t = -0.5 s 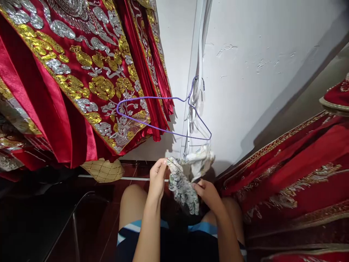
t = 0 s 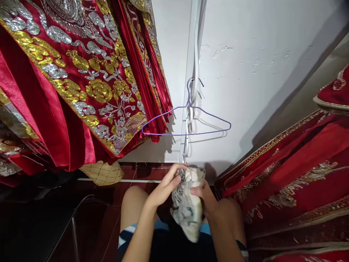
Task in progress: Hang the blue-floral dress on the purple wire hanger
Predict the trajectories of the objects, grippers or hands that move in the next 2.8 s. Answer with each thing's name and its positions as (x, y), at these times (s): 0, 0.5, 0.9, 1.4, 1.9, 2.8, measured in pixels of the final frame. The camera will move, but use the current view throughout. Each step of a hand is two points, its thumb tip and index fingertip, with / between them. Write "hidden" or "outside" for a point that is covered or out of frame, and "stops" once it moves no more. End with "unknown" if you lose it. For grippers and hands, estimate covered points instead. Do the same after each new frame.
blue-floral white garment: (189, 201) (194, 205) (194, 192) (182, 166) (181, 167) (194, 156)
purple wire hanger: (187, 120) (187, 120) (187, 120) (187, 120) (197, 120) (192, 110)
left hand: (184, 178)/(190, 174) (189, 209)/(192, 187) (178, 197)/(167, 204) (157, 164)/(157, 164) (153, 142)/(157, 144) (161, 120)/(163, 121)
right hand: (187, 188)/(191, 190) (194, 208)/(193, 197) (203, 166)/(207, 166) (201, 135)/(197, 132) (205, 138)/(211, 144) (228, 125)/(227, 125)

